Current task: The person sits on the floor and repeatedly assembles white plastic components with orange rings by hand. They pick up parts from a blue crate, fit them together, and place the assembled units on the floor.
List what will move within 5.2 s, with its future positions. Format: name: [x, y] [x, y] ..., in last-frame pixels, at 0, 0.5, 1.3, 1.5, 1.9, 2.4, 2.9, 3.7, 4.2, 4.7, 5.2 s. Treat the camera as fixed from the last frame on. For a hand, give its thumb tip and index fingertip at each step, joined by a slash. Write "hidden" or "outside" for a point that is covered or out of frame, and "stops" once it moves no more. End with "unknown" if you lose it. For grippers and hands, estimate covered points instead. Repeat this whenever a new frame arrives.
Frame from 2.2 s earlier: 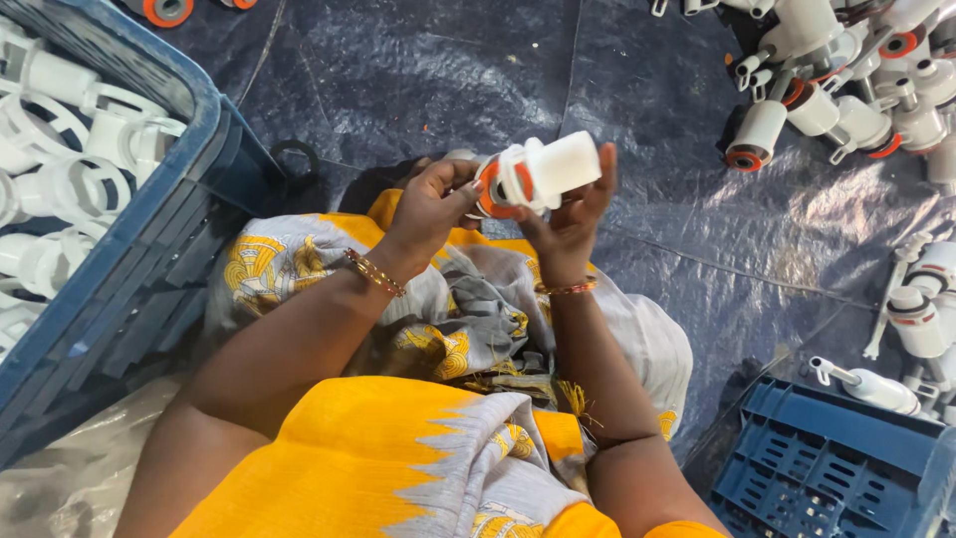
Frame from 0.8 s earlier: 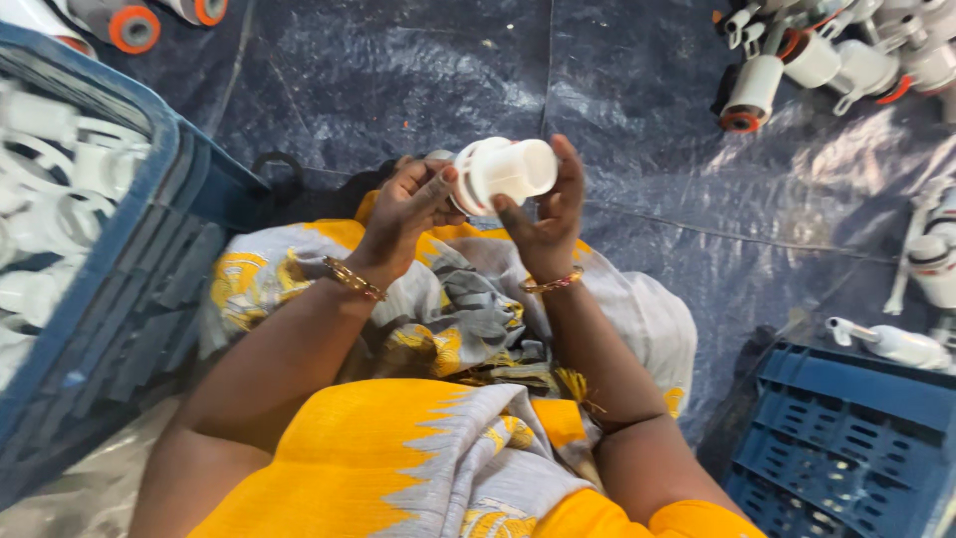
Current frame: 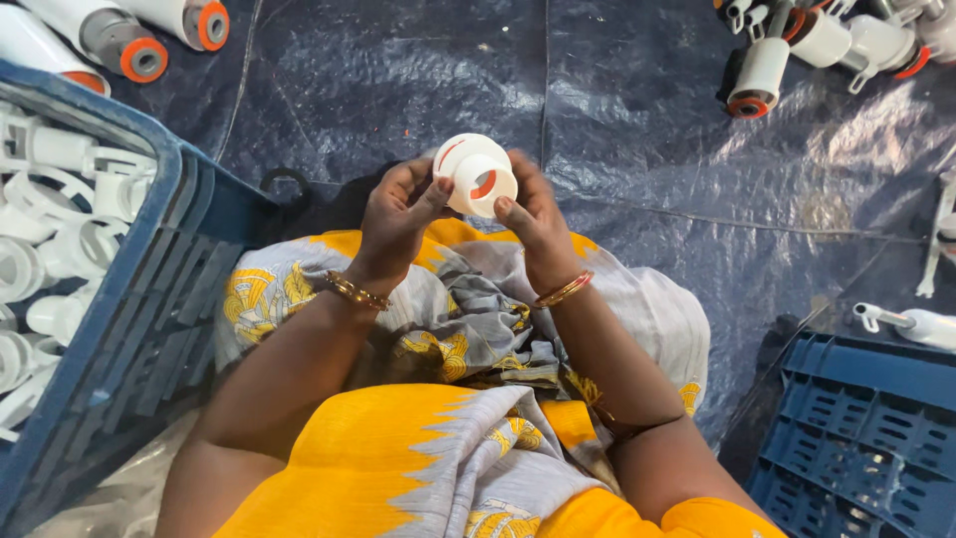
white slotted plastic valve base: [476, 176] [475, 189] [493, 229] [495, 233] [495, 236] [498, 279] [508, 251] [493, 277] [481, 195] [505, 178] [484, 189]
white and grey valve body with orange ring: [444, 156] [446, 144] [445, 150] [441, 147] [445, 157] [452, 189] [481, 164] [451, 192] [439, 152] stops
left hand: [444, 182]/[451, 166] [447, 195]/[449, 172] [484, 220]/[468, 196] [495, 225]/[476, 197] [493, 221]/[474, 194] [503, 267]/[491, 232] [500, 248]/[484, 215] [500, 269]/[479, 241] [442, 161]/[450, 174] [451, 175]/[463, 173] [450, 182]/[433, 154]
right hand: [501, 203]/[511, 156] [488, 221]/[484, 167] [543, 187]/[508, 174] [548, 190]/[520, 176] [546, 182]/[509, 171] [512, 192]/[506, 217] [551, 168]/[530, 188] [503, 190]/[500, 220] [468, 225]/[495, 169] [499, 194]/[523, 155] [473, 226]/[497, 166]

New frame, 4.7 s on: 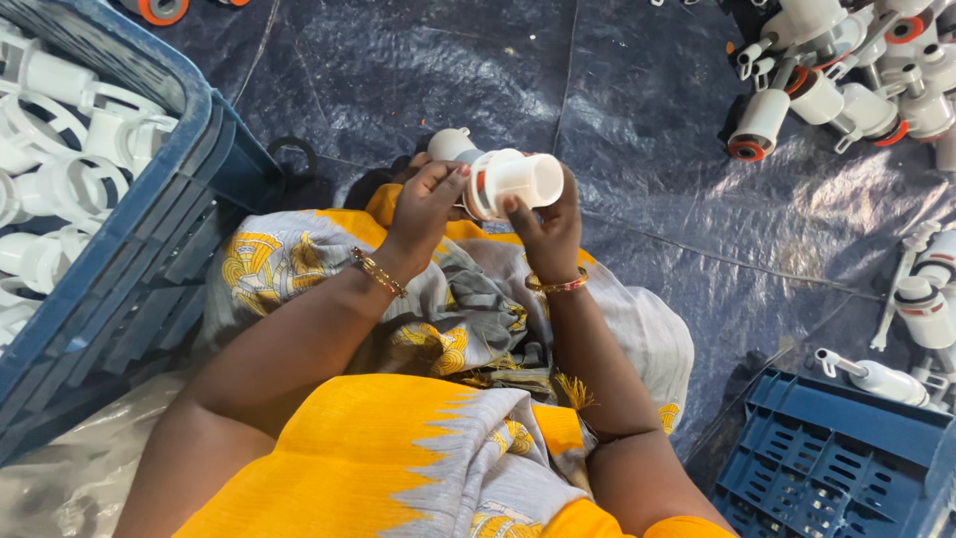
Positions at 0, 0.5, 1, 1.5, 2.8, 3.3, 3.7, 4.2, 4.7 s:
white slotted plastic valve base: [515, 182] [496, 190] [486, 182] [483, 214] [484, 269] [533, 281] [530, 246] [505, 256] [497, 271]
white and grey valve body with orange ring: [457, 152] [457, 148] [453, 146] [486, 133] [474, 170] [515, 139] [475, 156] [473, 167] [473, 177]
left hand: [463, 170]/[474, 171] [463, 177]/[448, 147] [454, 176]/[436, 148] [469, 198]/[464, 167] [495, 259]/[479, 203] [511, 289]/[499, 228] [508, 251]/[496, 215] [502, 248]/[487, 213] [502, 259]/[484, 230]
right hand: [508, 197]/[536, 162] [482, 224]/[514, 168] [506, 211]/[484, 187] [489, 256]/[502, 186] [515, 192]/[504, 216] [638, 246]/[578, 239] [586, 190]/[550, 204] [542, 182]/[522, 198] [508, 192]/[503, 213]

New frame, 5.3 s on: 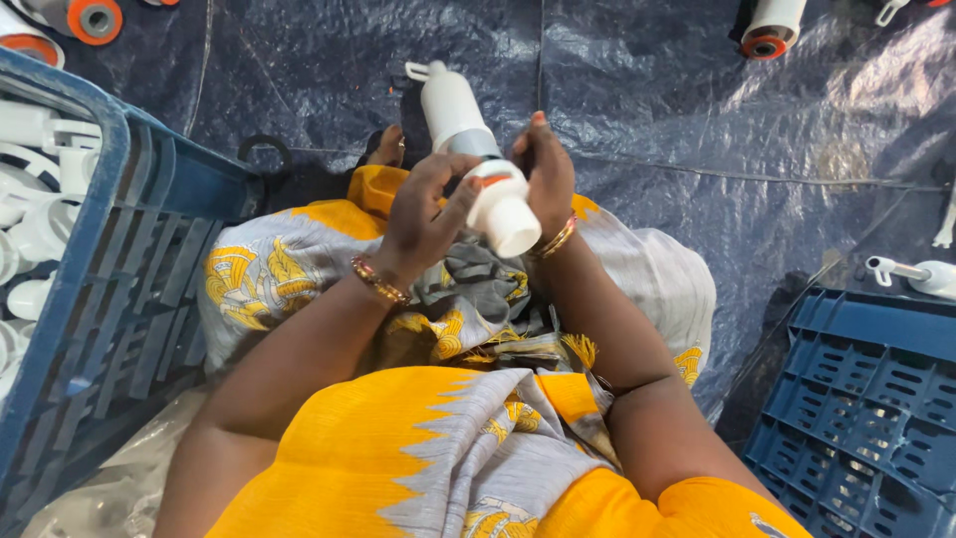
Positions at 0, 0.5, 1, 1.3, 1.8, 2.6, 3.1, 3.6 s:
white slotted plastic valve base: [503, 211] [509, 137] [541, 121] [512, 142] [479, 151] [468, 172] [474, 170] [488, 167]
white and grey valve body with orange ring: [457, 120] [437, 112] [452, 131] [440, 128] [433, 123] [446, 95] [440, 111] [436, 114]
left hand: [476, 185]/[476, 167] [458, 147]/[469, 133] [458, 143]/[468, 133] [451, 147]/[467, 137] [441, 148]/[454, 137] [441, 158]/[437, 129] [447, 155]/[440, 136] [467, 146]/[468, 152]
right hand: [543, 119]/[523, 150] [516, 154]/[507, 96] [549, 126]/[548, 93] [487, 167]/[517, 109] [456, 198]/[492, 117] [474, 214]/[480, 141] [492, 188]/[475, 135] [510, 171]/[493, 142]

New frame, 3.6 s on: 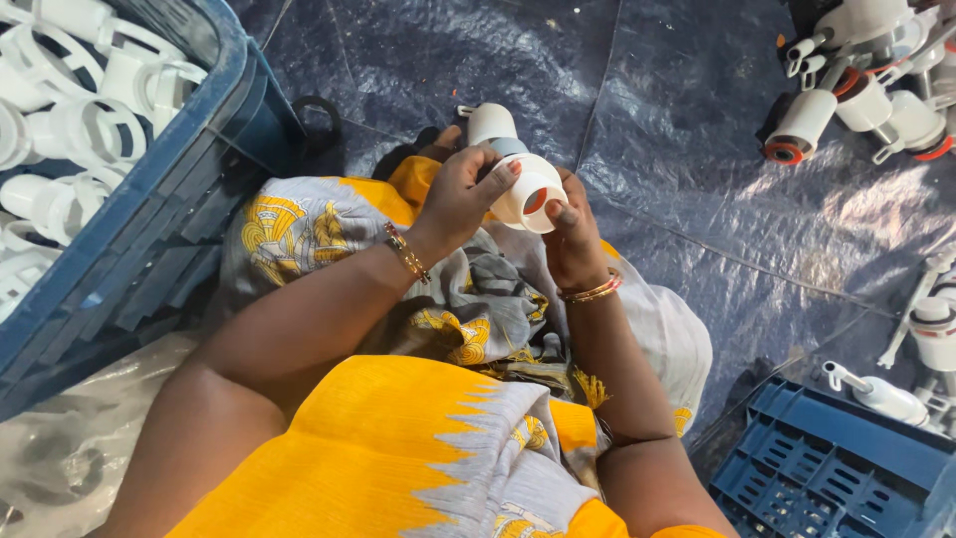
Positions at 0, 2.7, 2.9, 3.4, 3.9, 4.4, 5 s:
white slotted plastic valve base: [529, 194] hidden [428, 191] [452, 173] [449, 197] [446, 207] [440, 183]
white and grey valve body with orange ring: [494, 131] [471, 149] [502, 151] [476, 110] [486, 130] [483, 136] [484, 123]
left hand: [515, 169]/[511, 175] [469, 186]/[464, 170] [422, 160]/[418, 142] [428, 143]/[421, 130] [446, 162]/[444, 144] [452, 172]/[441, 163] [418, 147]/[420, 141]

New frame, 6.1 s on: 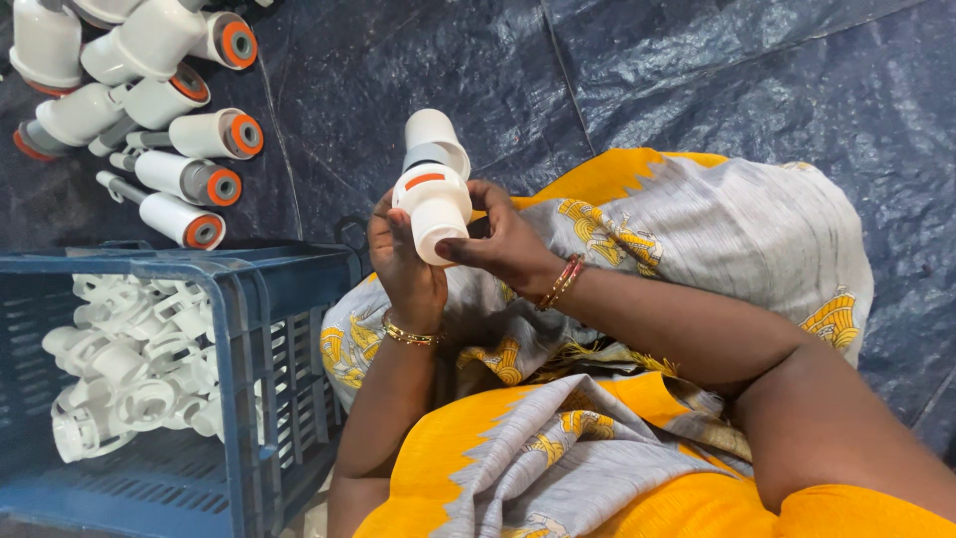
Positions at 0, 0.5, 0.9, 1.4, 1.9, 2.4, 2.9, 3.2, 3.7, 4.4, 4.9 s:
white slotted plastic valve base: [435, 212] [436, 222] [471, 239] [480, 234] [497, 200] [502, 143] [503, 151] [505, 145] [508, 145] [556, 174] [555, 178]
white and grey valve body with orange ring: [432, 143] [437, 145] [415, 122] [421, 121] [403, 139] [411, 160] [441, 156] [425, 166] [425, 170] [452, 164] [459, 148]
left hand: [391, 220]/[404, 190] [393, 225]/[411, 191] [465, 236]/[436, 197] [466, 233]/[441, 186] [470, 198]/[458, 175] [464, 150]/[443, 130] [460, 162]/[438, 140] [469, 171]/[461, 158] [479, 172]/[477, 178] [537, 163]/[535, 138] [544, 155]/[529, 123]
right hand: [442, 246]/[457, 191] [442, 266]/[460, 195] [489, 291]/[459, 184] [494, 275]/[481, 178] [512, 234]/[506, 135] [528, 132]/[518, 122] [533, 149]/[527, 121] [546, 121]/[526, 129] [551, 124]/[526, 132] [564, 61]/[568, 75] [556, 128]/[548, 98]

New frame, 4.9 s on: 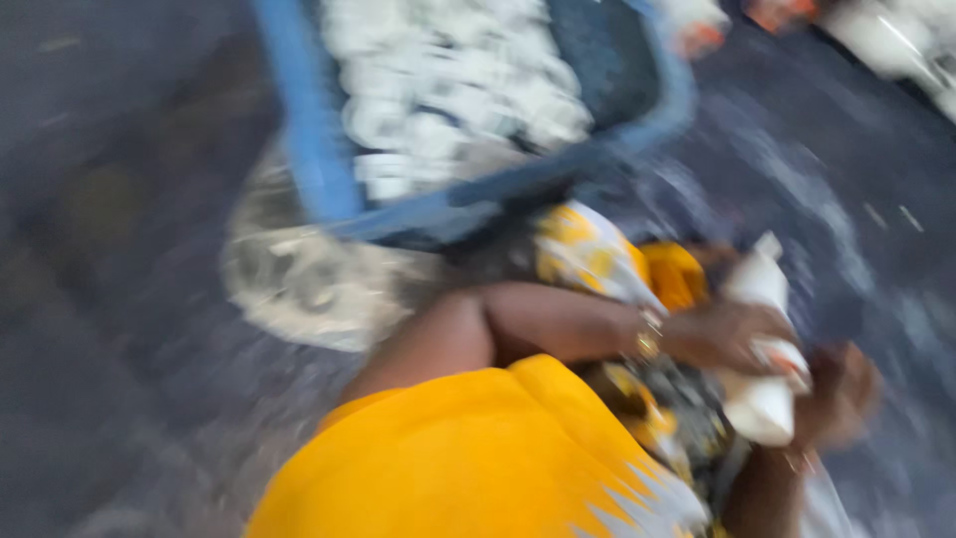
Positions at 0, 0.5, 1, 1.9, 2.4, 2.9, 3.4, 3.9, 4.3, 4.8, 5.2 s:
white slotted plastic valve base: [763, 393] [700, 265] [674, 207] [715, 396] [712, 392] [714, 394] [721, 382] [728, 389] [729, 388] [706, 396] [684, 397]
white and grey valve body with orange ring: [757, 291] [742, 351] [741, 317] [756, 309] [751, 306] [766, 300] [785, 295] [796, 309] [786, 321] [763, 309] [737, 305]
left hand: [797, 386]/[807, 354] [718, 239]/[728, 253] [683, 193]/[708, 202] [722, 390]/[726, 353] [732, 387]/[727, 352] [728, 390]/[735, 360] [738, 378]/[743, 347] [717, 369]/[726, 347] [715, 375]/[725, 350] [713, 391]/[726, 358] [698, 399]/[703, 368]
right hand: [798, 374]/[816, 354] [772, 351]/[807, 328] [718, 347]/[823, 317] [800, 357]/[760, 360] [804, 357]/[763, 369] [815, 370]/[769, 375] [814, 374]/[781, 371] [849, 373]/[799, 375] [828, 339]/[793, 369] [788, 345]/[751, 357] [763, 350]/[720, 360]

